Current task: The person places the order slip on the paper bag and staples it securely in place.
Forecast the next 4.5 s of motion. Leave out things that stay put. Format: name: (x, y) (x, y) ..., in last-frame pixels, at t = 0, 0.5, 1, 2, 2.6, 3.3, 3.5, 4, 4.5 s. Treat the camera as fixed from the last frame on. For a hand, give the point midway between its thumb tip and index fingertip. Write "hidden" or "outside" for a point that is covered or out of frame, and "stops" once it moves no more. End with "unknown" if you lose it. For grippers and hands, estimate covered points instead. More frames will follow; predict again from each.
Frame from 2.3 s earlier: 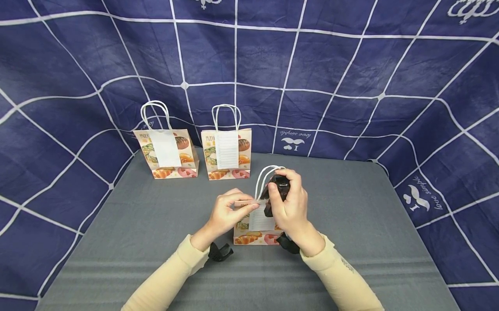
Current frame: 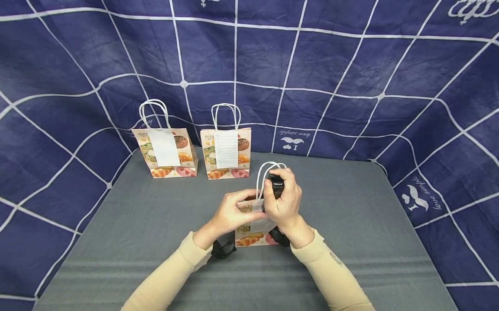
right hand: (267, 175) (267, 175) (282, 178) (270, 208) (269, 206) (267, 208) (269, 207) (270, 203) (274, 190)

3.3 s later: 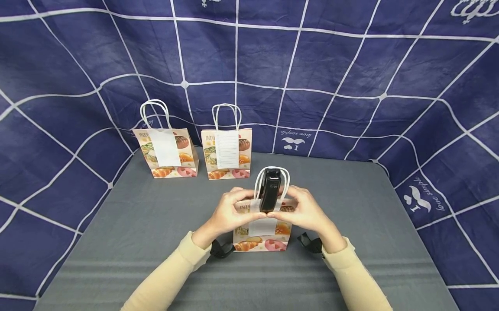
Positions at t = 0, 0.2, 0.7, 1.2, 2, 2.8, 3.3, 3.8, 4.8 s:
black stapler: (270, 190) (272, 191) (273, 188) (274, 182) (279, 181) (297, 170) (313, 169) (318, 179) (321, 205)
pastry-print paper bag with white order slip: (262, 227) (262, 227) (263, 228) (263, 228) (263, 227) (264, 227) (264, 223) (265, 209) (274, 184)
left hand: (259, 209) (261, 209) (263, 205) (262, 199) (257, 202) (241, 215) (238, 209) (241, 196) (251, 169)
right hand: (268, 209) (270, 208) (270, 203) (275, 191) (277, 188) (295, 181) (319, 178) (329, 189) (329, 215)

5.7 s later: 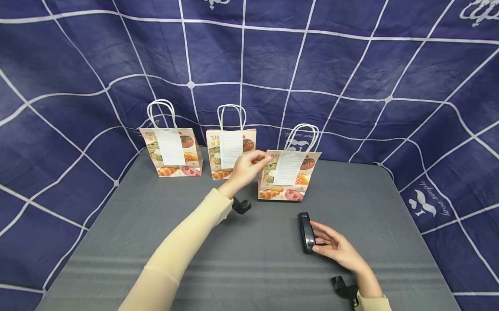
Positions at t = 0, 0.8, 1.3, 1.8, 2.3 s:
left hand: (268, 160) (273, 155) (271, 155) (266, 153) (258, 157)

